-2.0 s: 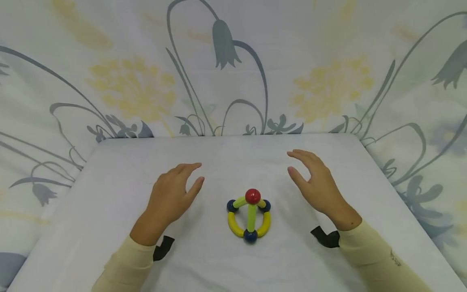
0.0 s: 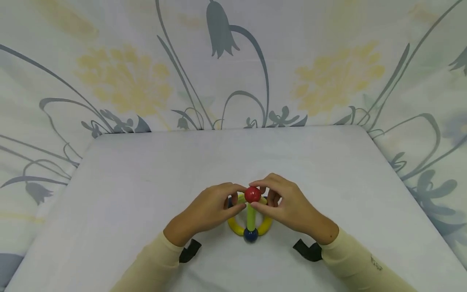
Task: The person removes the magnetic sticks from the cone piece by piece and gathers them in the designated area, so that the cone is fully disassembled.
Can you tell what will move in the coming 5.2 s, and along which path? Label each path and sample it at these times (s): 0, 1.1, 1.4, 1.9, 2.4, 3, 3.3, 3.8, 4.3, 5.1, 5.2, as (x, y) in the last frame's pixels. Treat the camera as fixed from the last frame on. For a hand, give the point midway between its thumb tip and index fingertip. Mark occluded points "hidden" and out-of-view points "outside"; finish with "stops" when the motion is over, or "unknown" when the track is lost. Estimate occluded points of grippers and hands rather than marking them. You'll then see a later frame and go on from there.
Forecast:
left hand: (249, 200) (262, 203) stops

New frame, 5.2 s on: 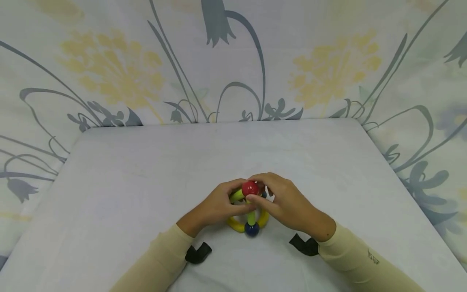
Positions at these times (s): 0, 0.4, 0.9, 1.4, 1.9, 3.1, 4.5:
red ball: (250, 189) (251, 188) (255, 187) (252, 188) (269, 168) (281, 172) (276, 166)
light green straight stick: (251, 213) (253, 213) (255, 214) (256, 216) (257, 218) (259, 220) (248, 208)
light green straight stick: (236, 195) (237, 196) (240, 197) (241, 197) (237, 196) (245, 202) (236, 192)
yellow straight stick: hidden hidden hidden hidden (254, 197) (259, 196) (251, 186)
dark blue ball: (252, 229) (252, 229) (252, 229) (252, 229) (270, 237) (269, 238) (254, 229)
yellow curved stick: (235, 225) (235, 225) (235, 225) (235, 225) (248, 235) (250, 237) (239, 222)
yellow curved stick: (263, 218) (263, 218) (263, 218) (263, 218) (275, 213) (274, 217) (262, 200)
left hand: (259, 197) (259, 197) (262, 197) (264, 199) (264, 202) (270, 202) (260, 191)
right hand: (249, 191) (249, 191) (251, 191) (251, 193) (264, 173) (276, 174) (262, 229)

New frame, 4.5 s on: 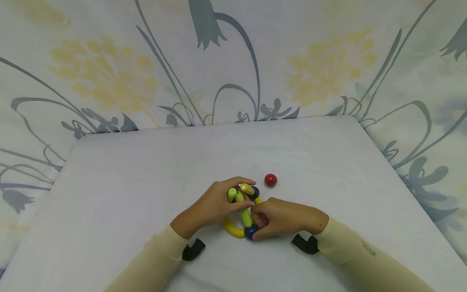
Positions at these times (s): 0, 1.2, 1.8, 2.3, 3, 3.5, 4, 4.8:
light green straight stick: (244, 212) (235, 204) (235, 204) (235, 204) (235, 204) (235, 204) (238, 205) (241, 205)
light green straight stick: (231, 195) (222, 189) (196, 187) (198, 196) (205, 197) (191, 193) stops
yellow straight stick: (247, 189) (242, 189) (268, 186) (273, 195) (272, 193) hidden hidden hidden
dark blue ball: (251, 232) (239, 229) (239, 229) (239, 229) (239, 229) (239, 229) (240, 226) (237, 225)
yellow curved stick: (231, 229) (219, 221) (219, 221) (219, 221) (219, 221) (219, 221) (226, 223) (225, 222)
yellow curved stick: (259, 202) (253, 216) stops
left hand: (256, 194) (239, 188) (210, 189) (207, 199) (212, 194) (234, 218) (239, 228) (239, 229)
right hand: (259, 232) (247, 190) (267, 188) (274, 197) (271, 193) (244, 198) (240, 204) (247, 203)

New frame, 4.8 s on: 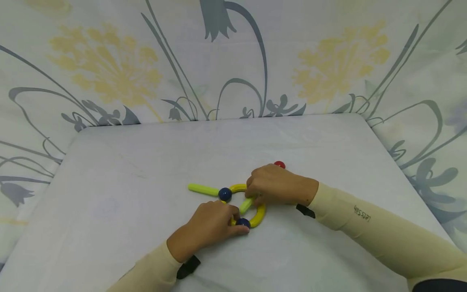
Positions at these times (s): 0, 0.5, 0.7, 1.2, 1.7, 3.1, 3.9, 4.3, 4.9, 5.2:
light green straight stick: (247, 204) (291, 139) (299, 155) (301, 169) stops
yellow straight stick: hidden (281, 199) (281, 199) (281, 199) (281, 199) (286, 203) (311, 163) (307, 166) stops
yellow curved stick: (239, 188) (239, 188) (239, 188) (239, 188) (239, 188) (254, 194) (250, 194) (250, 193) (243, 193) (243, 193)
left hand: (244, 228) (244, 227) (244, 228) (245, 228) (250, 196) (264, 198) (262, 198) (262, 198) (236, 169) (214, 187)
right hand: (252, 202) (288, 143) (300, 156) (304, 170) (282, 187) (284, 203) (308, 160) (306, 160) (282, 164) (250, 181)

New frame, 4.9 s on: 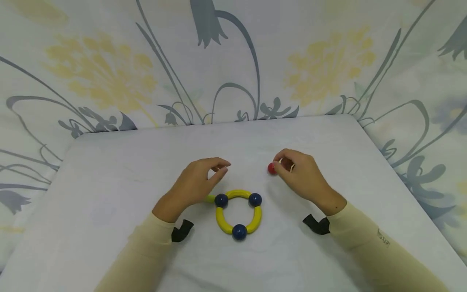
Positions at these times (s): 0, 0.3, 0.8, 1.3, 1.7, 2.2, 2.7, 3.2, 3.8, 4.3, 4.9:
light green straight stick: (209, 198) (209, 198) (209, 198) (192, 198) (202, 194) (204, 191) (206, 183) (210, 183) (213, 182) (213, 176) (289, 160)
dark blue ball: (221, 200) (221, 200) (221, 200) (219, 203) (227, 204) (229, 204) (226, 199) (228, 201) (228, 202) (245, 206) (245, 206)
dark blue ball: (255, 200) (255, 200) (255, 200) (255, 200) (261, 214) (262, 216) (257, 216) (269, 236) stops
dark blue ball: (239, 232) (239, 232) (239, 232) (240, 232) (234, 240) (234, 241) (232, 243) (229, 239) (225, 239) (230, 241) (231, 242)
yellow curved stick: (256, 221) (256, 221) (256, 221) (256, 221) (255, 234) (255, 237) (251, 236) (251, 247) stops
yellow curved stick: (239, 193) (239, 193) (239, 193) (239, 193) (246, 202) (248, 203) (245, 200) (263, 216) stops
left hand: (231, 171) (210, 189) (217, 221) (220, 223) (221, 220) (222, 219) (223, 219) (220, 212) (227, 202) (228, 209) (234, 205)
right hand: (276, 165) (245, 182) (214, 195) (215, 196) (225, 195) (218, 196) (218, 191) (220, 192) (222, 192) (221, 183) (290, 164)

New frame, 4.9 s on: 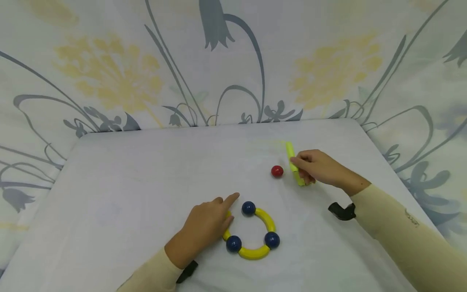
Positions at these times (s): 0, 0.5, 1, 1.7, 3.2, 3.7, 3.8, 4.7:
light green straight stick: (294, 163) (314, 167) stops
dark blue ball: (249, 208) (249, 208) (249, 208) (249, 208) (260, 164) stops
left hand: (237, 207) (239, 208) (238, 208) (250, 206) (262, 165) (264, 166) (265, 165) (259, 205)
right hand: (294, 167) (316, 175) (307, 171) (267, 216) (271, 220) (271, 220) (271, 220) (277, 233)

